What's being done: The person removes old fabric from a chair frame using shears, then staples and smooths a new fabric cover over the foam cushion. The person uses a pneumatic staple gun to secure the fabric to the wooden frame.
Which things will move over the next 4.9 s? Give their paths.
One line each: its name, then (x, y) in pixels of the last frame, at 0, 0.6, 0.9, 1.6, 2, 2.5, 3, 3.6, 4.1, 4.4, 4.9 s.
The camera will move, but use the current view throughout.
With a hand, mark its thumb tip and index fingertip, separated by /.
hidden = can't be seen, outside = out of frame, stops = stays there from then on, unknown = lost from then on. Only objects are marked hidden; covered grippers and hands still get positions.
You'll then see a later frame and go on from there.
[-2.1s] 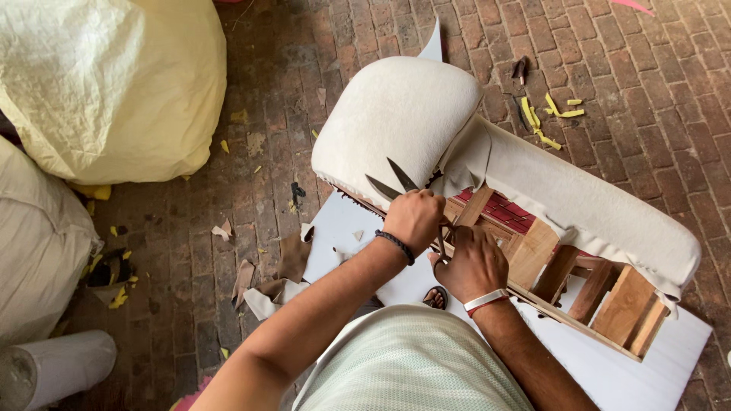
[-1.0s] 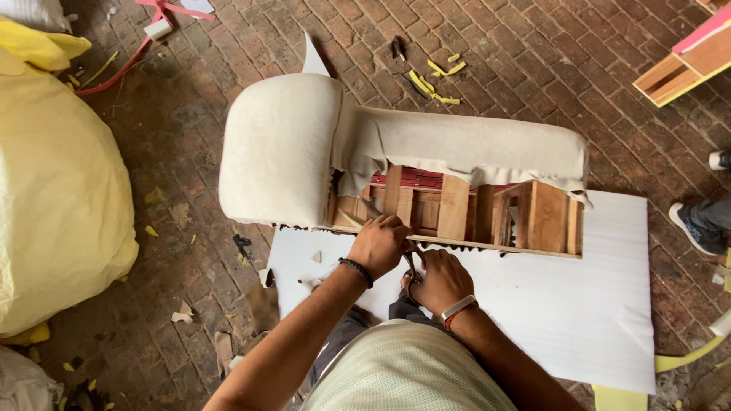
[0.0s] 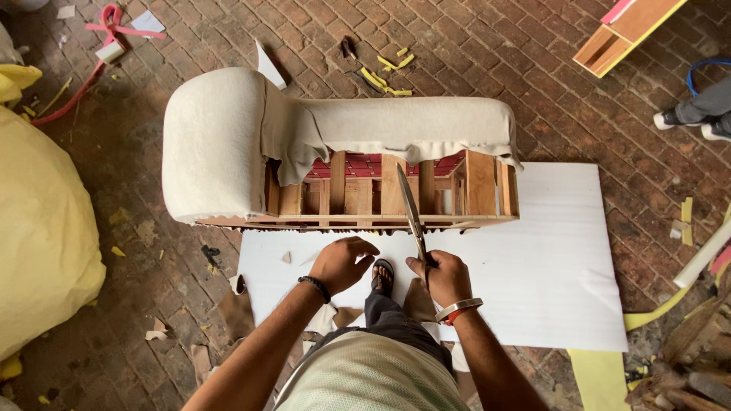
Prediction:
large metal shears: (415, 223) outside outside outside outside hidden hidden hidden hidden hidden hidden
blue pneumatic staple gun: hidden hidden outside outside outside outside outside (571, 127) (519, 122) (507, 123) (510, 125)
wooden chair frame with cream upholstery: (333, 154) (333, 154) (333, 154) (333, 154) (333, 154) (333, 154) (333, 154) (333, 154) (351, 167) (360, 169) (357, 169)
left hand: (371, 258)/(375, 253) outside outside outside outside outside (560, 366)/(557, 356) (517, 198)/(505, 193) (495, 167)/(486, 144) stops
right hand: (409, 260)/(419, 274) outside outside outside outside outside outside (561, 138)/(567, 140) (513, 133)/(525, 132) stops

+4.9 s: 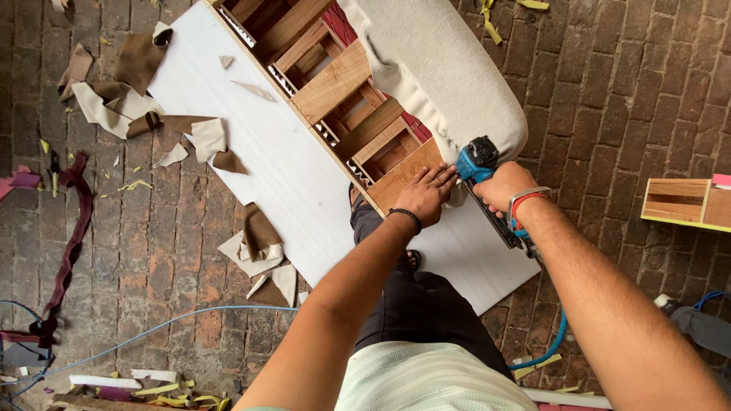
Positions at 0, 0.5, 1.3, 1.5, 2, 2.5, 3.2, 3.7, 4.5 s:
blue pneumatic staple gun: (487, 180) (492, 178) (475, 164) (462, 147) (403, 67) (395, 50) (355, 31) (347, 16) (344, 20)
wooden chair frame with cream upholstery: (337, 55) (340, 55) (342, 52) (335, 44) (341, 40) (345, 36) (338, 29) stops
left hand: (440, 196)/(456, 172) (413, 182)/(410, 143) (407, 179)/(414, 146) (386, 151)/(386, 124) (345, 122)/(330, 77) (341, 119)/(334, 76) (343, 119)/(333, 75) (352, 118)/(343, 79) (342, 123)/(340, 84)
right hand: (478, 191)/(486, 201) (480, 183)/(488, 190) (463, 168)/(475, 166) (446, 155)/(456, 158) (393, 77)/(402, 85) (389, 60)/(400, 61) (359, 48)/(359, 19) (351, 40)/(360, 21) (353, 44)/(355, 17)

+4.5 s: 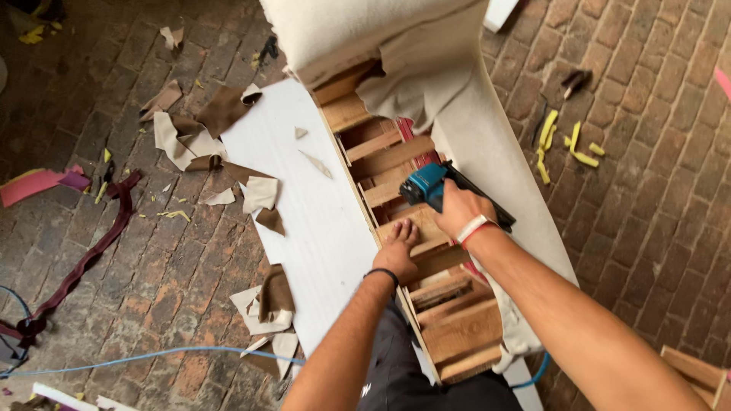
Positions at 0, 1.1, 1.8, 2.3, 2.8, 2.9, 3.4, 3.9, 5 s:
blue pneumatic staple gun: (442, 192) (485, 289) (500, 336) outside outside outside outside outside (415, 142)
wooden chair frame with cream upholstery: (417, 160) (426, 166) (401, 159) (404, 139) (417, 146) stops
left hand: (407, 263)/(414, 224) (412, 262)/(417, 222) (410, 263)/(411, 225) (434, 333)/(438, 306) outside/(445, 400) outside/(440, 406) outside/(425, 403) (379, 383)/(372, 357) (273, 123)/(274, 115)
right hand: (443, 211)/(450, 187) (485, 305)/(495, 286) (493, 357)/(512, 322) outside outside outside outside outside (391, 155)/(404, 159)

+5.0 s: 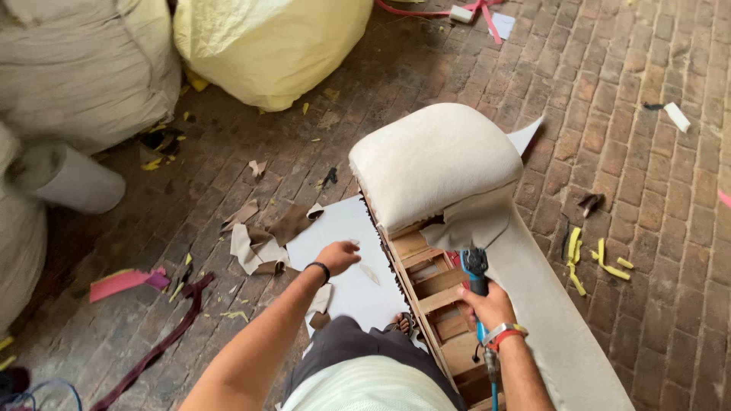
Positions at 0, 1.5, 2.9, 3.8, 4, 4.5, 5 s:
blue pneumatic staple gun: (476, 280) outside outside hidden hidden hidden hidden
left hand: (361, 258)/(359, 249) outside outside outside outside (274, 335)/(284, 333) (337, 245)/(345, 243)
right hand: (459, 290)/(468, 292) outside outside outside outside (266, 387)/(281, 379) (362, 256)/(373, 252)

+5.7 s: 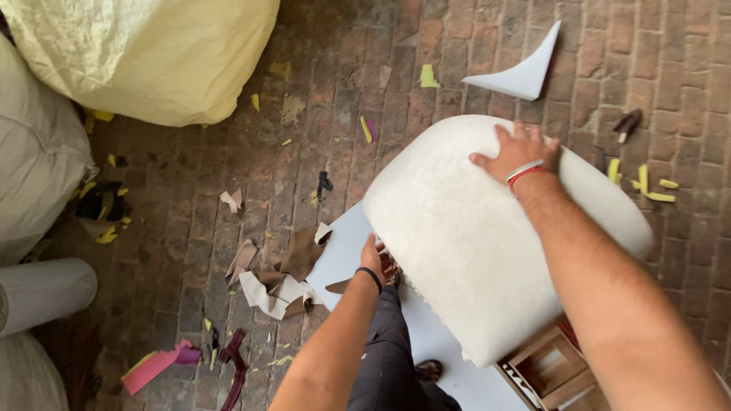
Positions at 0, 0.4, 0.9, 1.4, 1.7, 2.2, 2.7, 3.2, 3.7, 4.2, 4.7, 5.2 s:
wooden chair frame with cream upholstery: (514, 268) (505, 254) (618, 305) outside outside outside outside outside outside outside outside outside
left hand: (368, 231)/(387, 240) (400, 225)/(427, 228) (497, 312)/(521, 322) outside outside outside outside outside outside outside outside outside
right hand: (469, 160)/(496, 128) (460, 139)/(500, 126) outside outside outside outside outside outside outside outside outside outside

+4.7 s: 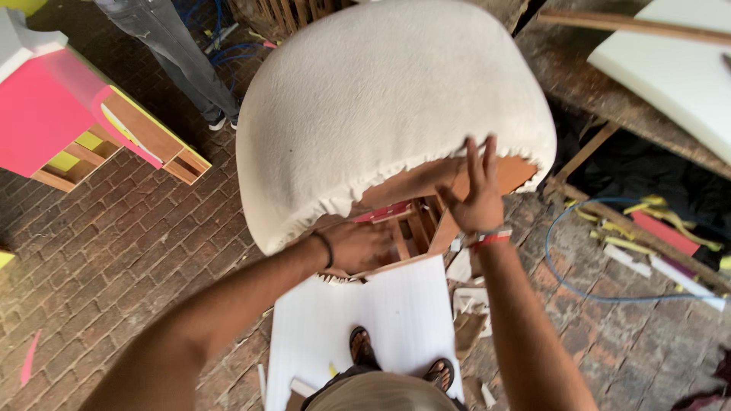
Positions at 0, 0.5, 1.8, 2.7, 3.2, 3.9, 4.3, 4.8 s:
wooden chair frame with cream upholstery: (394, 137) (388, 138) (378, 158) stops
left hand: (377, 269)/(399, 238) (439, 134)/(443, 85) (471, 35)/(461, 7) (448, 69)/(466, 44) (431, 118)/(456, 86) (441, 200)/(479, 162) (409, 136)/(436, 96) (295, 269)/(316, 265)
right hand: (439, 191)/(473, 140) (447, 159)/(466, 126) (546, 133)/(545, 129) (285, 216)/(296, 177) (325, 187)/(380, 162) (488, 198)/(517, 188) (442, 164)/(489, 151) (322, 174)/(335, 136)

